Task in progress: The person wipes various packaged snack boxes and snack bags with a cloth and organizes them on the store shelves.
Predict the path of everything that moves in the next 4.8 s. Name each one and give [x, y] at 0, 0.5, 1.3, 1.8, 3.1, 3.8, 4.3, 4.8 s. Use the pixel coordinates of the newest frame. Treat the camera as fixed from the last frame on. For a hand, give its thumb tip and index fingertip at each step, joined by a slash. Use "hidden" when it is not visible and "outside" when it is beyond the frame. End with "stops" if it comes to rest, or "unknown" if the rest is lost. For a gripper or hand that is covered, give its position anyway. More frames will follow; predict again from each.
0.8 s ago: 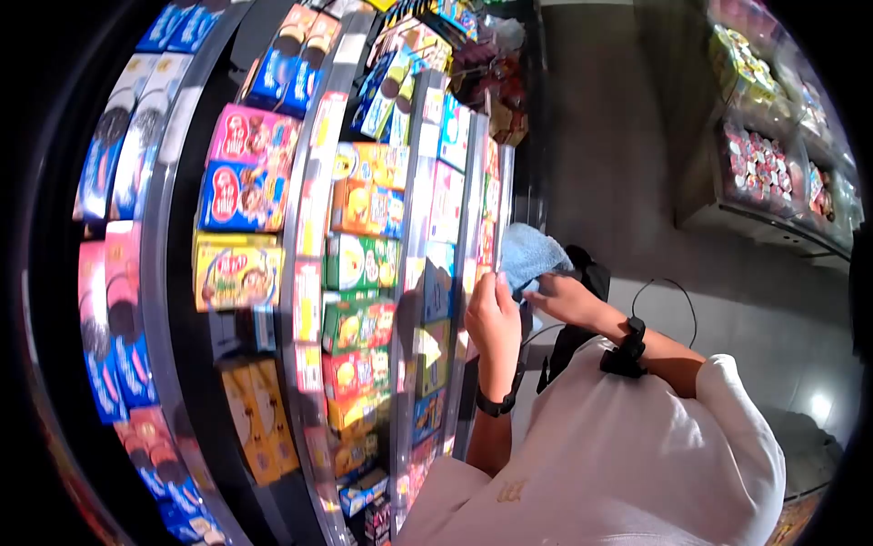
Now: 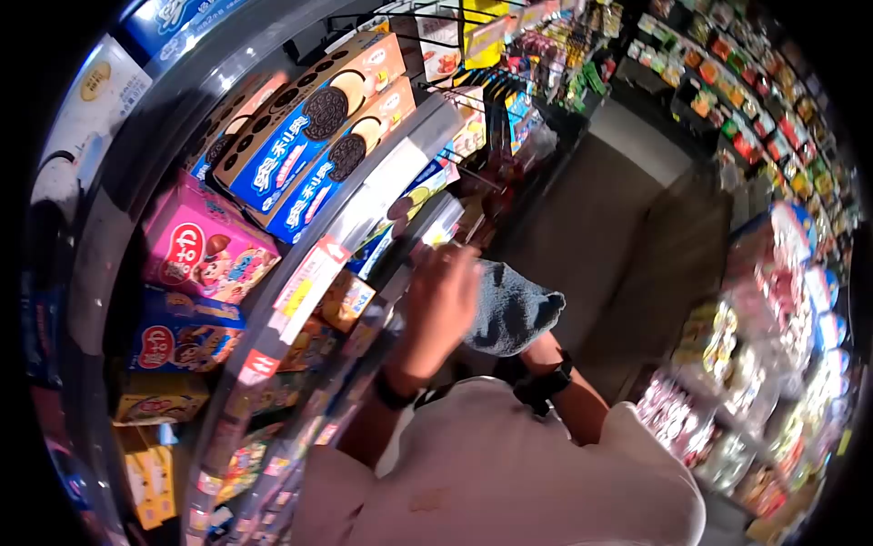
light blue cleaning cloth: [511, 310] [584, 176] [592, 259] [578, 243] [569, 272] [548, 302] [558, 299] [547, 300]
blue and green Oreo box: [402, 209] [461, 218] [572, 242] [537, 246] [508, 282] [485, 243] [500, 251] [475, 268]
left hand: [475, 271]/[469, 252] [394, 226]/[371, 212] [564, 286]/[531, 272] [530, 298]/[528, 306] [480, 344]/[517, 357] [480, 376]/[474, 353] [515, 371]/[504, 360] [498, 359]/[493, 352]
right hand: [509, 295]/[494, 293] [606, 198]/[595, 199] [585, 278]/[574, 277] [561, 238]/[540, 235] [566, 244]/[531, 239] [546, 280]/[523, 266] [551, 273]/[525, 259] [512, 303]/[501, 283]

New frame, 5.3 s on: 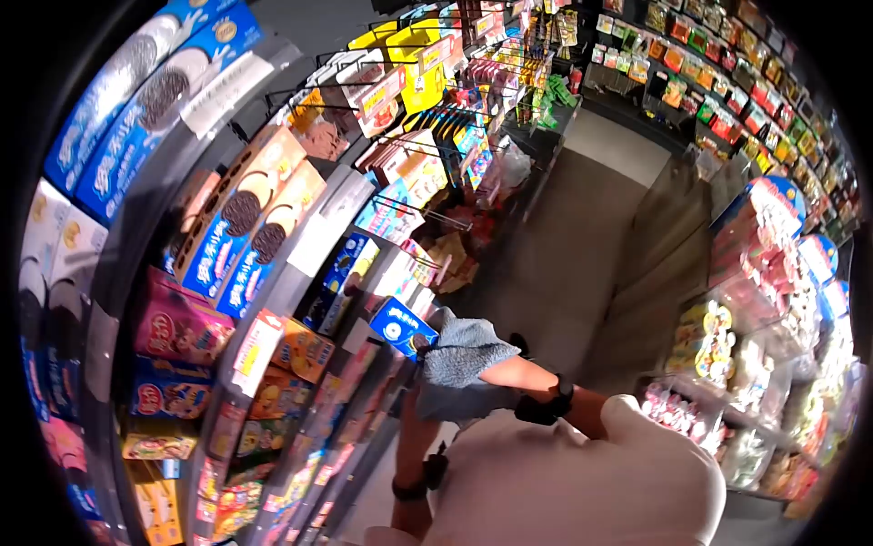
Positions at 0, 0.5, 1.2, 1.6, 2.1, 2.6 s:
light blue cleaning cloth: [461, 366] [470, 386] [488, 407] [463, 374] [456, 367] [496, 325]
blue and green Oreo box: [406, 332] [398, 379] [414, 381] [388, 367] [393, 306] [342, 263]
left hand: [425, 390]/[424, 383] [360, 381]/[374, 358] [390, 374]/[386, 339] [349, 354]/[356, 345] [422, 332]/[409, 323] [346, 289]/[324, 269]
right hand: [430, 353]/[438, 330] [439, 392]/[438, 368] [441, 400]/[443, 373] [438, 396]/[440, 368] [441, 371]/[432, 348] [498, 332]/[481, 322]

